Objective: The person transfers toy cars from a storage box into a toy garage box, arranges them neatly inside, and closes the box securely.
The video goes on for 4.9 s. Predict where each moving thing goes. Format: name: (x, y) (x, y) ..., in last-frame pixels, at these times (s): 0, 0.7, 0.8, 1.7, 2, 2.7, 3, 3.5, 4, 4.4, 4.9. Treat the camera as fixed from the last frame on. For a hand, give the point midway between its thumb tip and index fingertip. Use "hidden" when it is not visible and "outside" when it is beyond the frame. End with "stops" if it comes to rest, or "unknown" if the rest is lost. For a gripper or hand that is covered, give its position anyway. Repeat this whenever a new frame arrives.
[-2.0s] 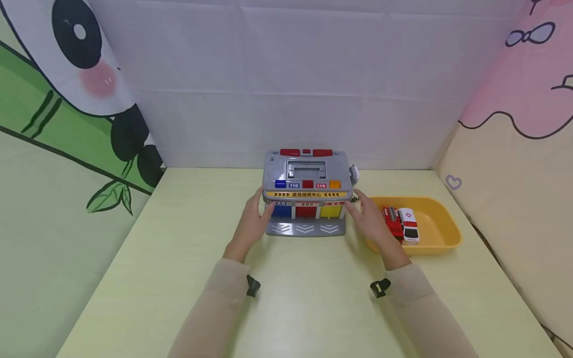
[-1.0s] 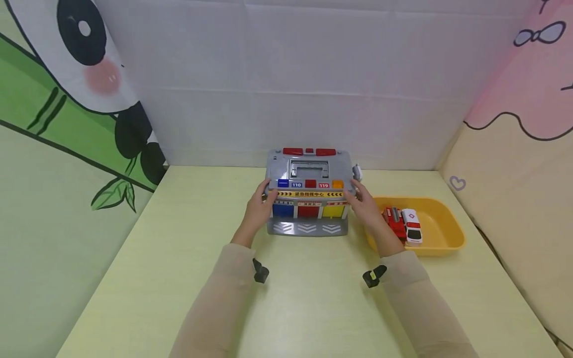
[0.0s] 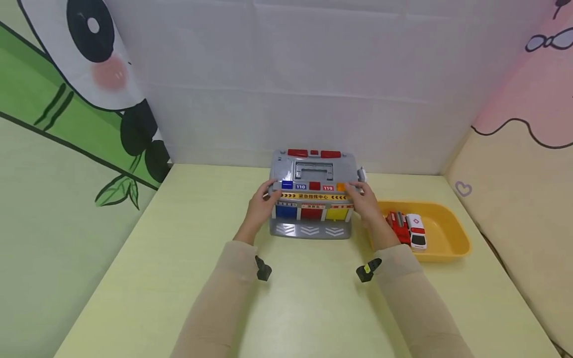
right hand: (340, 183) (340, 184) (341, 184) (340, 184) (340, 183) (341, 184) (341, 185) (348, 188) (361, 190) (374, 193) (387, 197)

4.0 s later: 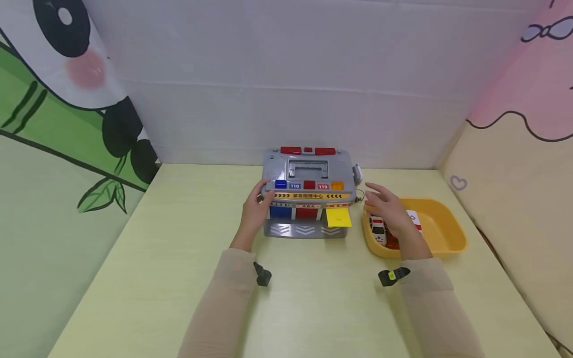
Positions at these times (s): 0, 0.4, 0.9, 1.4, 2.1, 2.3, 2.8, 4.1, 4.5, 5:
right hand: (357, 188) (371, 191) (384, 194) (392, 199) (401, 207) (402, 211) (406, 218) stops

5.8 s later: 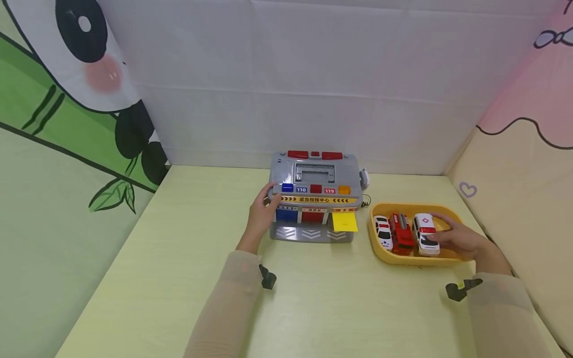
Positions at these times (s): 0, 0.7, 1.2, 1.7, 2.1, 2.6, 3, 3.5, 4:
white toy ambulance: (426, 234) (425, 232) (415, 232) (404, 237) (397, 241) (383, 247) (375, 253) (362, 257) (349, 256)
right hand: (420, 225) (419, 221) (410, 221) (398, 227) (391, 230) (376, 236) (367, 241) (355, 245) (343, 245)

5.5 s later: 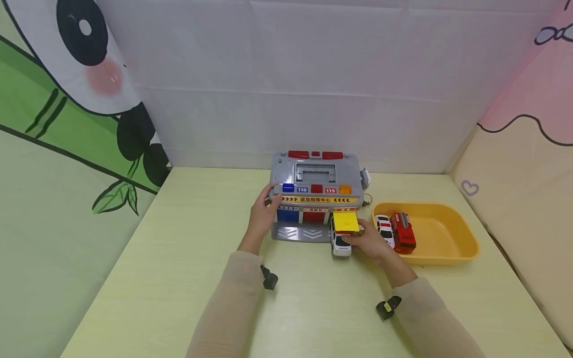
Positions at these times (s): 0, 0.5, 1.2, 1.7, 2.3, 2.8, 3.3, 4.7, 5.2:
right hand: (338, 226) (339, 225) (340, 230) (340, 227) (342, 224) (348, 215) (350, 207) (338, 200) (339, 199)

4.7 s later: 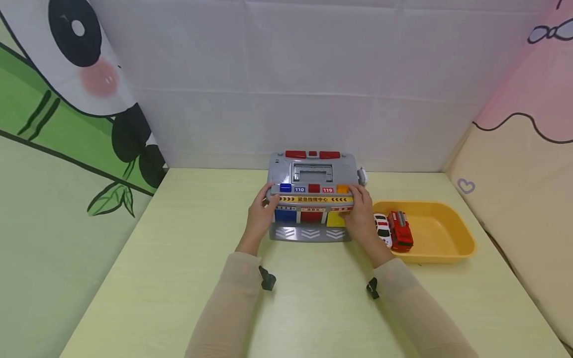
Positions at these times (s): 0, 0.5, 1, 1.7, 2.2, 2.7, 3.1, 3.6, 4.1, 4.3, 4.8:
right hand: (336, 200) (336, 199) (336, 198) (334, 201) (332, 200) (325, 199) (319, 195) (314, 191) stops

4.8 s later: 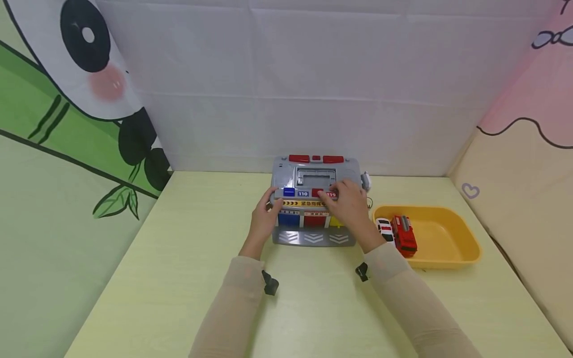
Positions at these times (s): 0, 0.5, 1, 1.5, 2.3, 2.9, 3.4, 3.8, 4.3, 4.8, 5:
right hand: (317, 192) (317, 191) (316, 192) (319, 192) (331, 189) (341, 190) (349, 191) (358, 193) (368, 197) (379, 202) (383, 203)

